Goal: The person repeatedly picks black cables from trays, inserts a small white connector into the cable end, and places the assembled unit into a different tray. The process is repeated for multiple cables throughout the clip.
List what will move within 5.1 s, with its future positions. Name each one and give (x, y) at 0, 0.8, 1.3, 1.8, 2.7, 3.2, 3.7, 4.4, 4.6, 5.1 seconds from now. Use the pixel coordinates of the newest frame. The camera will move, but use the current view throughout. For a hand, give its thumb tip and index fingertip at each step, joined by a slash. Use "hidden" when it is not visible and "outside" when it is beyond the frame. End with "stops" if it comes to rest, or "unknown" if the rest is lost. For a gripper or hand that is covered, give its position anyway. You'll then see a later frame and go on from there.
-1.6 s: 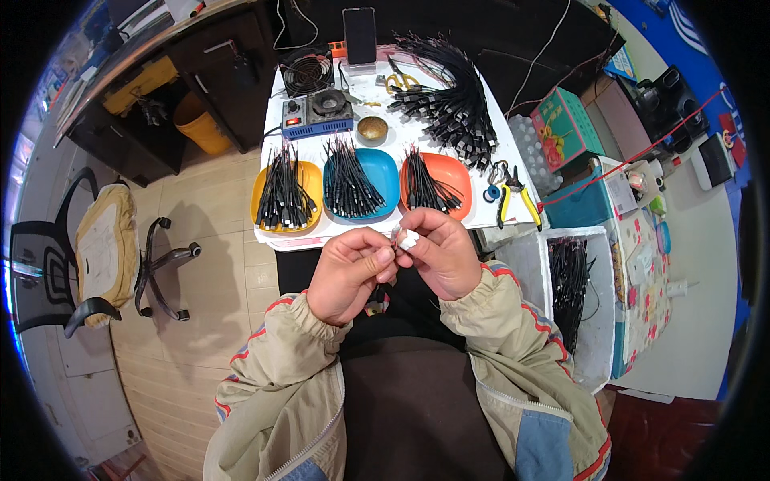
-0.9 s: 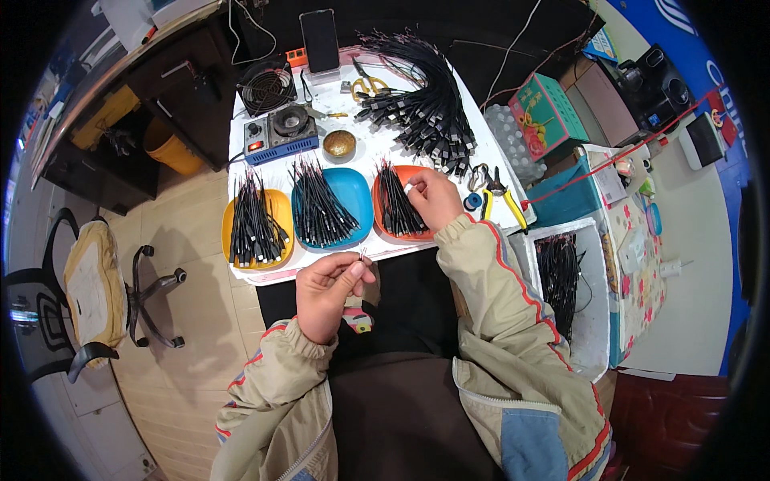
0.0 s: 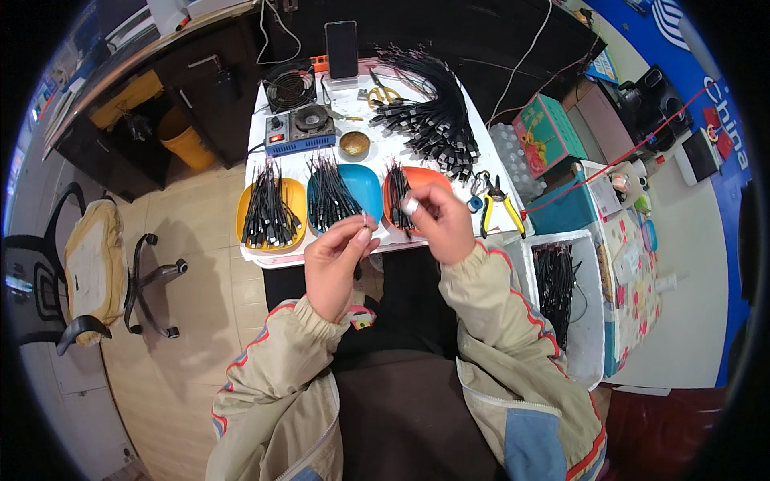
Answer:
bunch of short black cables: (360, 255) (382, 253) (381, 278) (380, 265) (357, 240) (360, 236) (363, 291) (384, 262) (384, 260) (387, 271)
long black USB cable: hidden hidden hidden hidden hidden (371, 257) (358, 247) (386, 253) (389, 254) hidden
left hand: (363, 231)/(370, 224) (381, 244)/(388, 236) (379, 247)/(389, 243) (382, 255)/(390, 257) (355, 239)/(365, 243) (358, 191)/(372, 194) (361, 280)/(374, 275) (379, 253)/(379, 245) (377, 253)/(385, 251) (385, 261)/(397, 260)
right hand: (408, 207)/(408, 205) (397, 242)/(399, 234) (405, 236)/(396, 233) (391, 238)/(385, 236) (459, 105)/(462, 117) (377, 297)/(383, 290) (392, 223)/(381, 221) (398, 252)/(408, 245) (405, 259)/(411, 247) (403, 262)/(406, 254)

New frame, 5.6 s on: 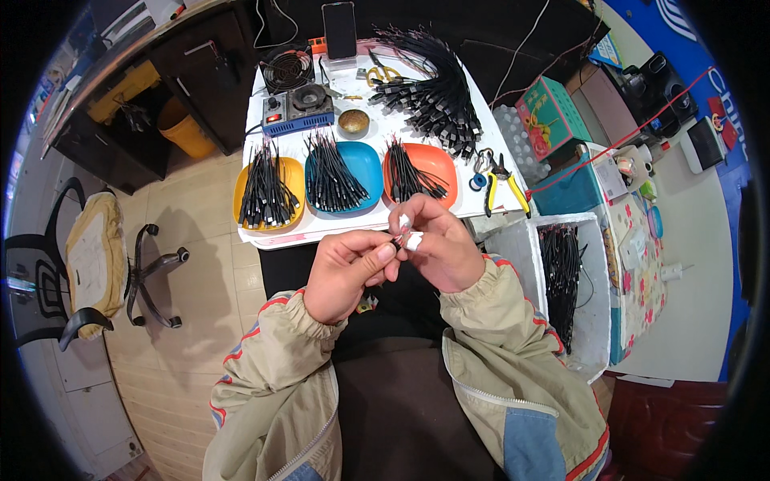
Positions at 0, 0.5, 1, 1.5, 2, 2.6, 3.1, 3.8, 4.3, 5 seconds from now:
bunch of short black cables: (391, 248) (397, 256) (389, 250) (383, 257) (372, 256) (388, 275) (386, 268) (387, 273) (385, 284) (379, 291)
left hand: (388, 246)/(401, 250) (393, 260)/(406, 257) (387, 255)/(400, 250) (385, 257)/(393, 256) (369, 258)/(378, 261) (387, 280)/(391, 281) (383, 274)/(387, 268) (384, 282)/(387, 273) (381, 291)/(390, 287) (370, 295)/(380, 288)
right hand: (410, 236)/(409, 226) (407, 240)/(395, 232) (398, 246)/(390, 220) (392, 241)/(403, 247) (437, 207)/(432, 225) (405, 273)/(407, 262) (405, 270)/(405, 254) (404, 272)/(410, 263) (403, 283)/(396, 270) (403, 285)/(404, 271)

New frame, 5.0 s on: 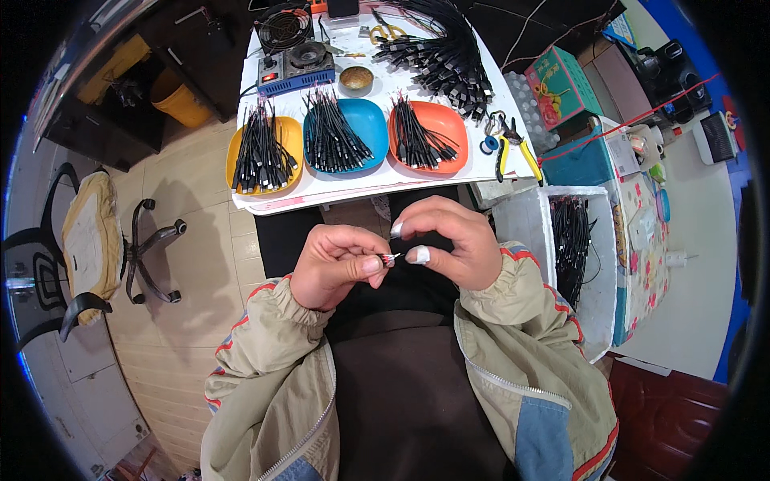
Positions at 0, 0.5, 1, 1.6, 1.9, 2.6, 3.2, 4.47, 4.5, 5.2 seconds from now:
bunch of short black cables: (385, 259) (392, 251) (392, 254) (393, 257) (389, 257) (353, 157) (328, 105) (283, 73) stops
long black USB cable: hidden hidden hidden hidden hidden hidden (297, 196) (287, 191) (285, 192) (279, 209)
left hand: (375, 263)/(386, 255) (383, 249)/(388, 242) (385, 256)/(389, 246) (386, 258)/(399, 251) (384, 260)/(392, 249) (354, 158)/(361, 144) (345, 86)/(344, 88) (297, 60)/(298, 54) (295, 60)/(296, 54) (290, 63)/(293, 57)
right hand: (411, 253)/(412, 237) (404, 241)/(399, 245) (408, 255)/(406, 248) (408, 256)/(412, 245) (409, 259)/(406, 247) (407, 204)/(401, 188) (381, 245)/(372, 239) (371, 236)/(364, 238) (370, 236)/(364, 238) (371, 242)/(364, 245)

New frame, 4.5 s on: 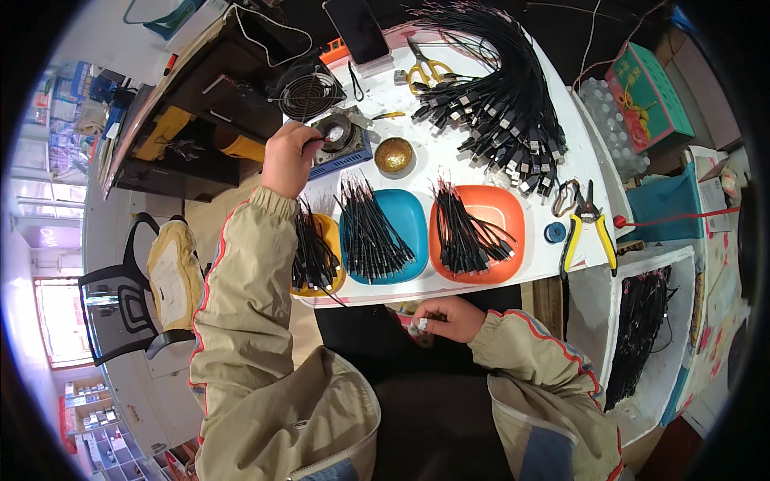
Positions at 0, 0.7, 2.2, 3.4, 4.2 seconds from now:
bunch of short black cables: (308, 162) (316, 145) (718, 376) hidden hidden
long black USB cable: (330, 292) (331, 299) (640, 459) hidden hidden
left hand: (320, 141)/(319, 135) (323, 135)/(325, 127) (387, 326)/(398, 306) (295, 203)/(295, 202) (320, 319)/(326, 312)
right hand: (418, 327)/(414, 326) (418, 333)/(413, 332) (685, 423)/(683, 414) (657, 310)/(664, 313) (348, 323)/(342, 308)

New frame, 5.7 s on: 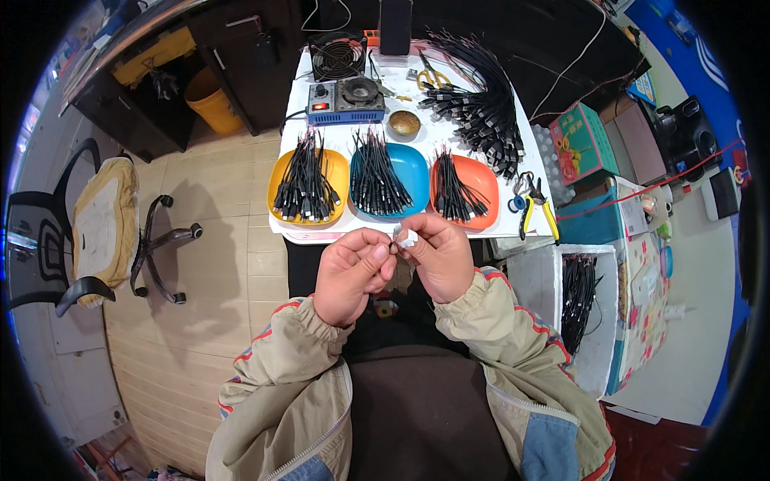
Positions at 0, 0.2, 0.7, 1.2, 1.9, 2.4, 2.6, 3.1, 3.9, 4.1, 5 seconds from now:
bunch of short black cables: (392, 248) (387, 243) (361, 244) (354, 257) (409, 244) (417, 246) (416, 252) (407, 261) (393, 261) (412, 253) (420, 249)
short black cable: hidden hidden hidden (398, 169) (420, 235) hidden hidden hidden hidden hidden hidden
left hand: (383, 248)/(392, 246) (378, 244)/(386, 241) (364, 236)/(370, 232) (349, 215)/(356, 213) (409, 237)/(414, 233) (410, 239)/(418, 237) (407, 244)/(418, 245) (414, 241)/(424, 247) (400, 230)/(411, 225) (413, 222)/(423, 212) (420, 238)/(424, 228)
right hand: (402, 237)/(398, 233) (398, 235)/(397, 232) (398, 195)/(397, 194) (401, 190)/(408, 190) (432, 232)/(430, 224) (433, 229)/(429, 223) (433, 237)/(424, 232) (465, 184)/(467, 179) (472, 169)/(474, 165) (438, 228)/(440, 222) (434, 232)/(437, 225)

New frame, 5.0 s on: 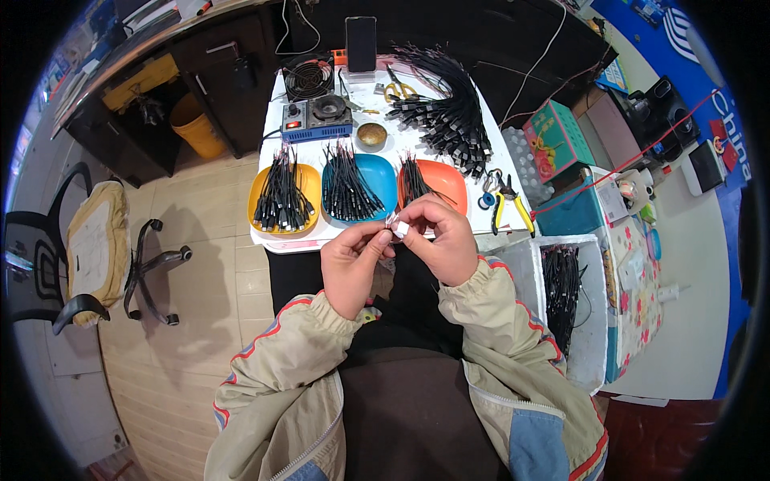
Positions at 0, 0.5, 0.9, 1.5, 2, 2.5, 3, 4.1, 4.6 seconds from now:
bunch of short black cables: (387, 247) (386, 275) (394, 251) (385, 244) (395, 239) (361, 232) (381, 229) (409, 251) (418, 257)
long black USB cable: hidden hidden hidden hidden (392, 270) (374, 200) (392, 211) (414, 238) hidden
left hand: (387, 236)/(390, 227) (389, 249)/(399, 245) (390, 252)/(401, 246) (381, 243)/(389, 239) (405, 204)/(415, 209) (366, 206)/(378, 201) (387, 220)/(392, 207) (407, 241)/(420, 240) (414, 260)/(426, 259)
right hand: (399, 229)/(401, 223) (406, 236)/(398, 226) (405, 237)/(398, 232) (470, 125)/(480, 132) (392, 300)/(398, 297) (401, 233)/(397, 220) (429, 213)/(438, 208) (432, 233)/(429, 229) (432, 247)/(420, 237)

